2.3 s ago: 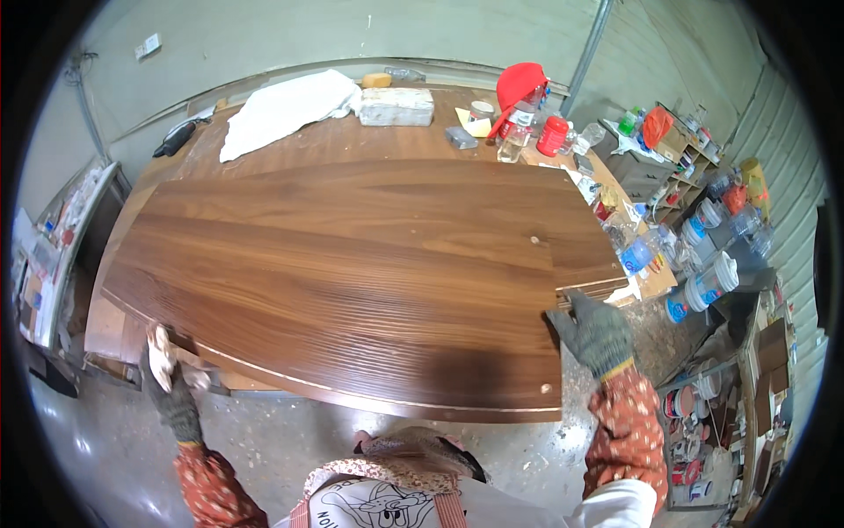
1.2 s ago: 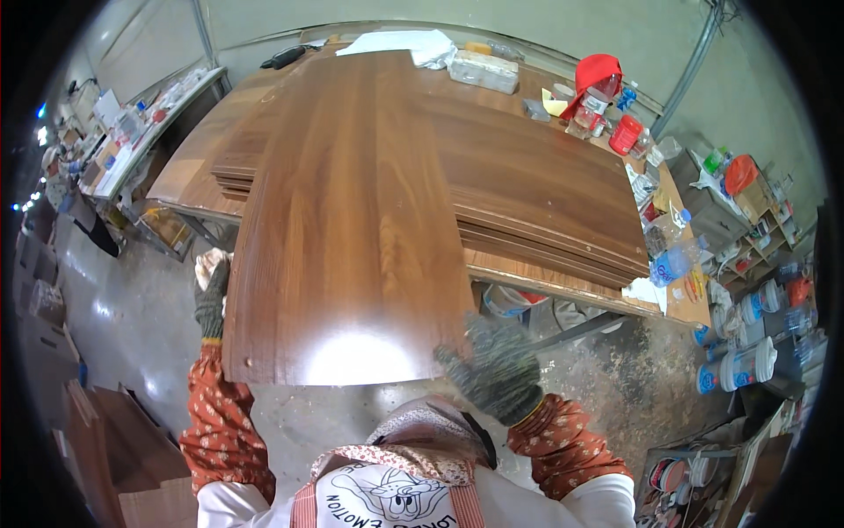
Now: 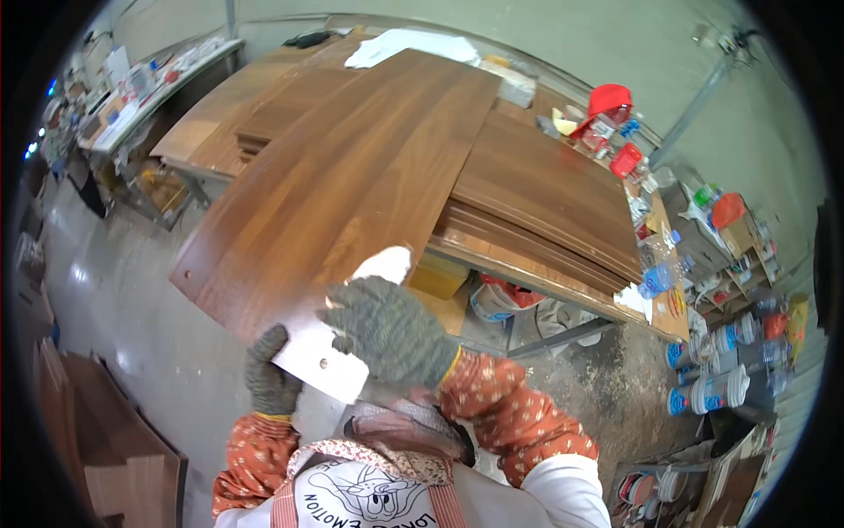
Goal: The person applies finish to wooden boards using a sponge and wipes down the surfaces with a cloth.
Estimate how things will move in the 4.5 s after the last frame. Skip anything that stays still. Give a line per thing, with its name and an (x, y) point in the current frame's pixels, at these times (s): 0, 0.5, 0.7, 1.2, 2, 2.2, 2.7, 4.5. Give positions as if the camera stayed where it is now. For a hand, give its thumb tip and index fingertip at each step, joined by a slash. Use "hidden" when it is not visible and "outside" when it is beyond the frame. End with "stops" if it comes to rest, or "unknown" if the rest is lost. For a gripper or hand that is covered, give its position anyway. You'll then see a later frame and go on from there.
long dark wood-grain board: (359, 198) (335, 202) (361, 180) (356, 175) (344, 170) (341, 168) (320, 176) (319, 157)
stained white wiping cloth: (382, 268) (376, 226) (393, 199) (481, 131) (318, 298) (308, 279) (423, 129) (677, 234)
left hand: (278, 335)/(294, 316) (215, 368)/(221, 353) (224, 351)/(231, 336) (208, 387)/(209, 391) (150, 253)/(162, 235) (159, 245)/(165, 223) (174, 271)/(178, 247) (157, 297)/(155, 282)
right hand: (352, 331)/(337, 301) (353, 293)/(341, 271) (377, 264)/(350, 242) (456, 112)/(460, 110) (298, 325)/(269, 289) (282, 346)/(246, 315) (414, 108)/(411, 102) (703, 234)/(690, 224)

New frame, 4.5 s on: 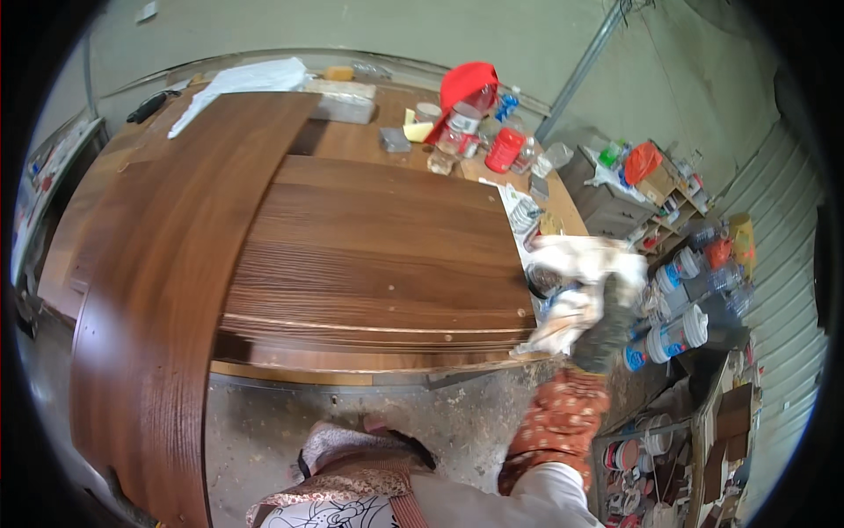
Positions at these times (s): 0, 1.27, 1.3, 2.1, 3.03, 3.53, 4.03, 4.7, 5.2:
long dark wood-grain board: (165, 264) (139, 262) (139, 263) (174, 296) (153, 333) (153, 335) (142, 356) (113, 357) (159, 295)
stained white wiping cloth: (580, 284) (607, 394) (608, 393) hidden (117, 252) (115, 237) (101, 297) (129, 439) (190, 379)
clear plastic bottle with blue label: hidden (654, 345) (655, 345) (593, 292) stops
left hand: (94, 461)/(87, 446) (112, 488)/(104, 479) (112, 488)/(104, 479) (134, 481)/(129, 467) (182, 462)/(162, 442) (191, 467)/(169, 449) (239, 479)/(192, 452) (175, 479)/(137, 450) (264, 495)/(247, 485)
right hand: (623, 279)/(601, 261) (626, 377)/(630, 378) (624, 377)/(627, 379) (641, 242)/(650, 239) (113, 266)/(117, 241) (108, 254)/(116, 247) (108, 326)/(103, 313) (160, 465)/(130, 447) (220, 418)/(190, 383)

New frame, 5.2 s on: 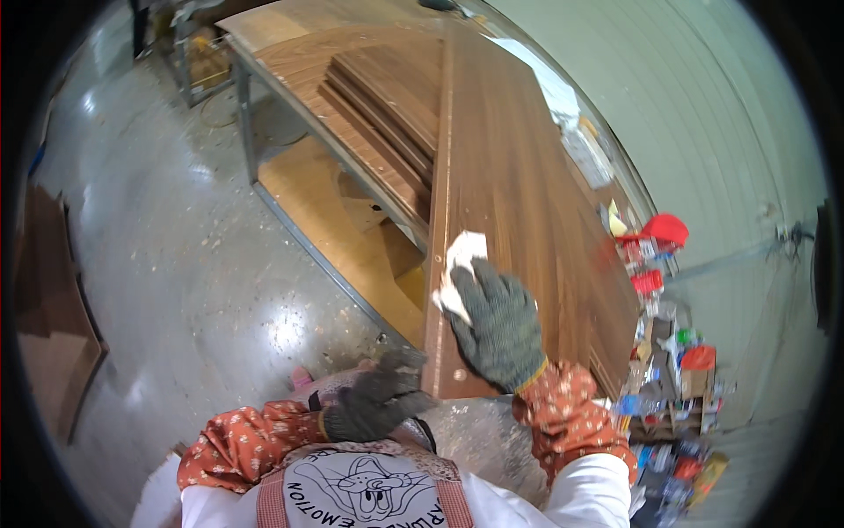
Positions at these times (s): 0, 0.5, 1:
long dark wood-grain board: (514, 198) (548, 240) (540, 224)
stained white wiping cloth: (460, 268) (566, 380) (585, 368)
left hand: (416, 400)/(436, 386) (488, 298)/(484, 295) (529, 293)/(518, 296)
right hand: (455, 316)/(461, 272) (555, 407)/(580, 386) (557, 394)/(593, 366)

